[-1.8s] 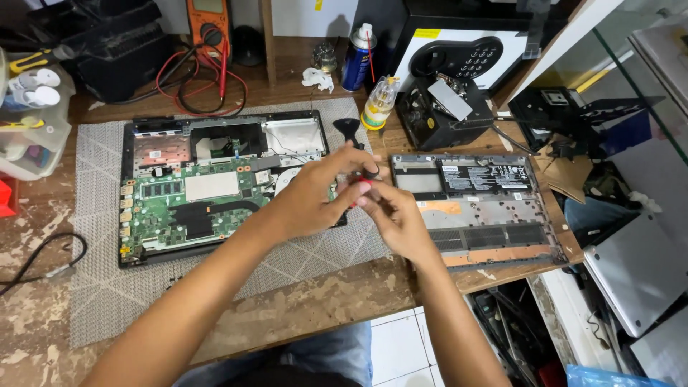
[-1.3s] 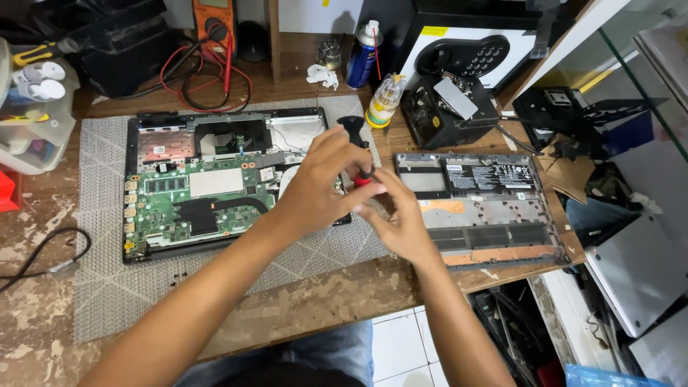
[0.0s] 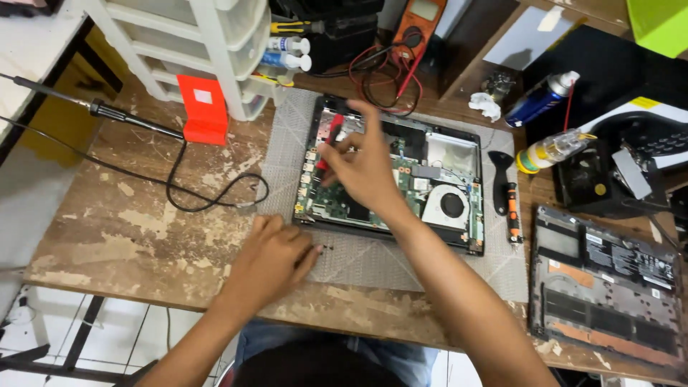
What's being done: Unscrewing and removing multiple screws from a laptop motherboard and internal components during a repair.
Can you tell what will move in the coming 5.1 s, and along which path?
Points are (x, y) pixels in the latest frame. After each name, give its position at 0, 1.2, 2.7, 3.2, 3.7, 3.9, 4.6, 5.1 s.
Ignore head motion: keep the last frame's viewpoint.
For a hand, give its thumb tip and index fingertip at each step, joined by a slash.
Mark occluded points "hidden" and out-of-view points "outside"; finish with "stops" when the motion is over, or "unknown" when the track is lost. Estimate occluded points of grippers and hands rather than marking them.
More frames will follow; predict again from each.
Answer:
red and black screwdriver: (330, 141) (298, 125) stops
left hand: (315, 255)/(304, 256) (319, 260)/(318, 259) (476, 259)/(470, 254) (515, 239)/(521, 231) (386, 159)/(388, 145) (319, 140)/(302, 130) (313, 139)/(306, 144) (316, 114)/(311, 128)
right hand: (323, 148)/(350, 106) (334, 253)/(330, 255) (505, 250)/(502, 243) (531, 239)/(531, 236) (523, 201)/(517, 196) (475, 182)/(476, 182) (488, 176)/(486, 175) (499, 171)/(493, 170)

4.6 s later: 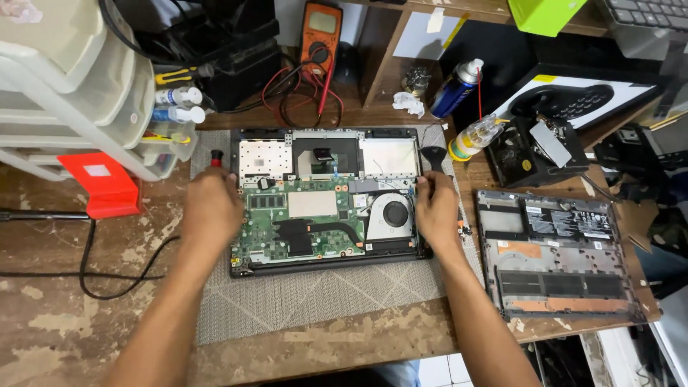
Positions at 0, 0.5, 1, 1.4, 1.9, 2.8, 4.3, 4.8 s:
left hand: (235, 187)/(231, 192) (226, 166)/(231, 176) (247, 169)/(234, 175) (265, 189)/(232, 180) (232, 205)/(239, 214) (265, 292)/(220, 213) (272, 289)/(229, 214) (269, 287)/(223, 212)
right hand: (423, 178)/(423, 176) (432, 173)/(428, 171) (441, 169)/(433, 168) (420, 178)/(420, 183) (421, 187)/(415, 188) (403, 276)/(442, 179) (412, 241)/(430, 187) (410, 224)/(423, 198)

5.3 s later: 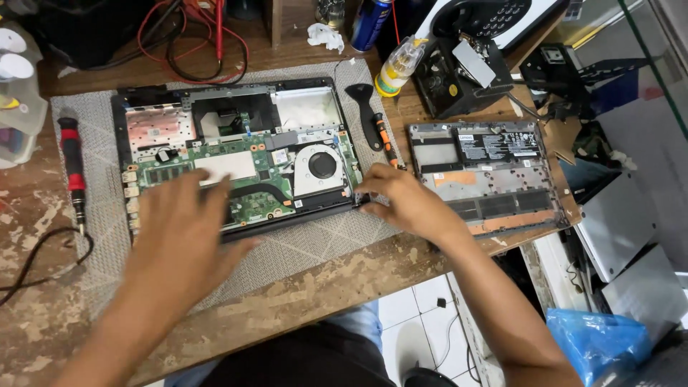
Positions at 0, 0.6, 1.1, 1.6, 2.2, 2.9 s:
left hand: (258, 244)/(229, 177) (330, 220)/(339, 205) (334, 222)/(345, 197) (345, 217)/(351, 200) (280, 219)/(285, 178) (137, 271)/(131, 239)
right hand: (361, 212)/(354, 196) (363, 208)/(361, 202) (386, 194)/(371, 177) (389, 194)/(360, 175) (334, 182)/(320, 168) (153, 262)/(145, 244)

